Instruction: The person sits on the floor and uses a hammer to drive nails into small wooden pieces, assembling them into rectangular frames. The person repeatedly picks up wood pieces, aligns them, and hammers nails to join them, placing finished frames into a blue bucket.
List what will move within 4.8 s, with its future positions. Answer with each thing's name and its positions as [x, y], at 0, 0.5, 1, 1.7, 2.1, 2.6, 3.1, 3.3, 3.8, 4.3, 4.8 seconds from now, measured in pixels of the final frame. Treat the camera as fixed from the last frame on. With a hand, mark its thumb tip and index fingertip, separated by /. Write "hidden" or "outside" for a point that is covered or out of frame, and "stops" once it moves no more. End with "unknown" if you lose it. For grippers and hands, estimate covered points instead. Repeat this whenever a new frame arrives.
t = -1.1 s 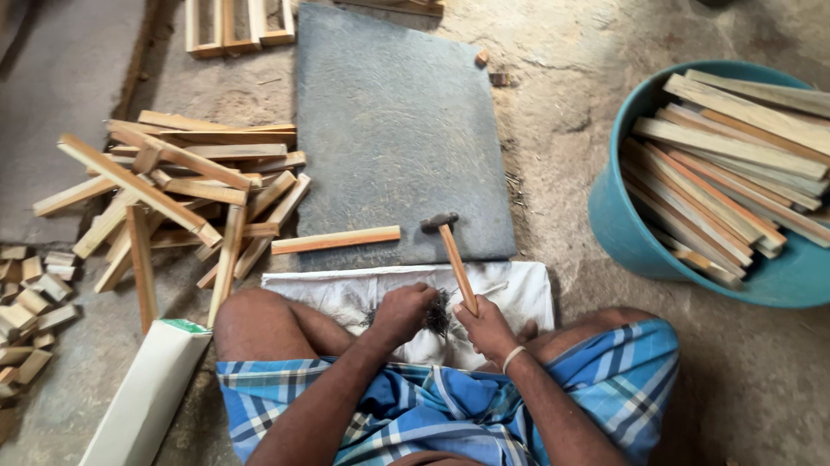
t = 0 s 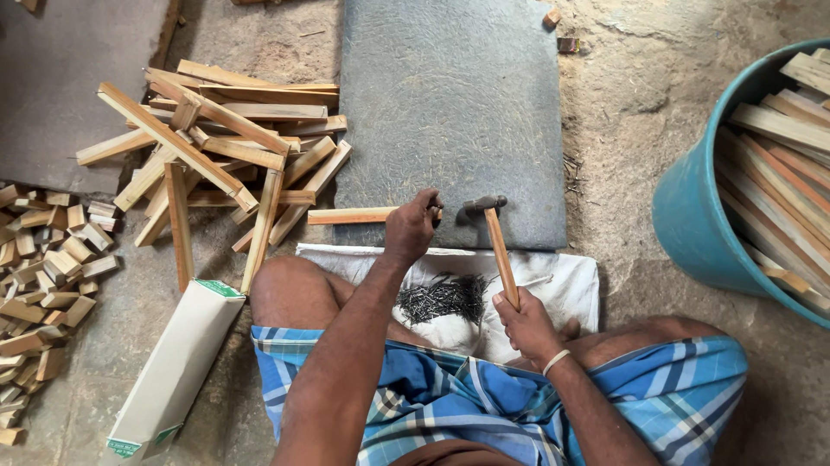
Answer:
wooden-handled hammer: [498, 246] [479, 249] [477, 241] [518, 289] [518, 289] [518, 289] [518, 289] [518, 289] [518, 289] [522, 280] [521, 260]
orange-edged wooden strip: [370, 215] [370, 217] [370, 224] [313, 133] [273, 71] stops
bunch of wooden strips: [794, 129] [794, 129] [794, 129] [794, 129] [805, 155] [791, 171] outside [635, 180] [431, 166] [428, 158] [428, 158]
orange-edged wooden strip: hidden hidden hidden hidden hidden hidden hidden hidden [424, 207] [419, 196] [404, 224]
left hand: [436, 209]/[437, 195] [435, 210]/[434, 197] [420, 214]/[419, 189] [298, 200]/[280, 175] [308, 250]/[282, 222] [310, 260]/[291, 233] [318, 268]/[300, 244] [319, 273]/[301, 255] [343, 262]/[335, 245] [417, 194]/[421, 190] [398, 232]/[402, 228]
right hand: [496, 297]/[498, 305] [495, 298]/[510, 293] [495, 300]/[506, 294] [826, 214]/outside [828, 229]/outside [817, 246]/outside outside [648, 259]/[671, 222] [482, 212]/[473, 172] [512, 321]/[525, 298] [514, 301]/[513, 289]

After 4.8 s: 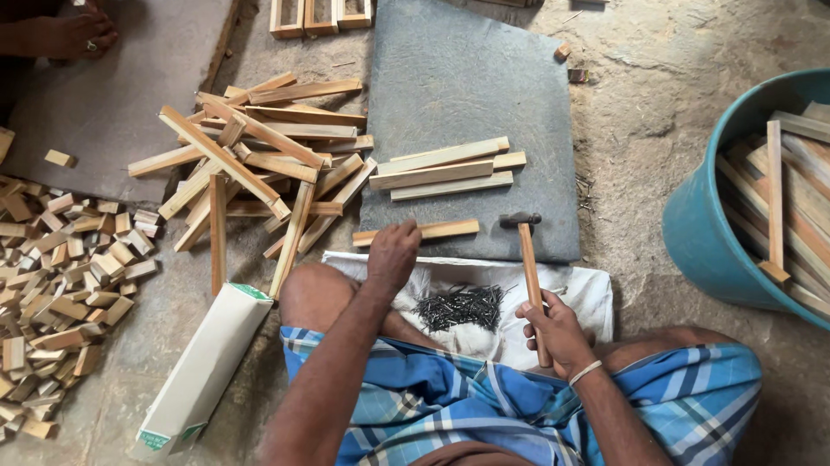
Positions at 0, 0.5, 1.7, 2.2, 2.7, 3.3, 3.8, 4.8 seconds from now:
wooden-handled hammer: [529, 265] [524, 268] [506, 268] [513, 265] [513, 262] [510, 249] [531, 244] [515, 257]
orange-edged wooden strip: [418, 233] [403, 235] [405, 232] [405, 232] [401, 228] [396, 227] [396, 223] [421, 228]
left hand: [412, 242]/[416, 238] [404, 233]/[410, 219] [473, 313]/[478, 305] [465, 298]/[475, 286] [427, 232]/[433, 224] [458, 227]/[456, 209] [460, 234]/[451, 197] [398, 239]/[389, 233]
right hand: [524, 307]/[523, 296] [516, 311]/[518, 300] [509, 312]/[511, 324] [512, 313]/[510, 309] [512, 307]/[507, 306] [516, 301]/[524, 300] [536, 308]/[547, 290] [518, 307]/[519, 319]

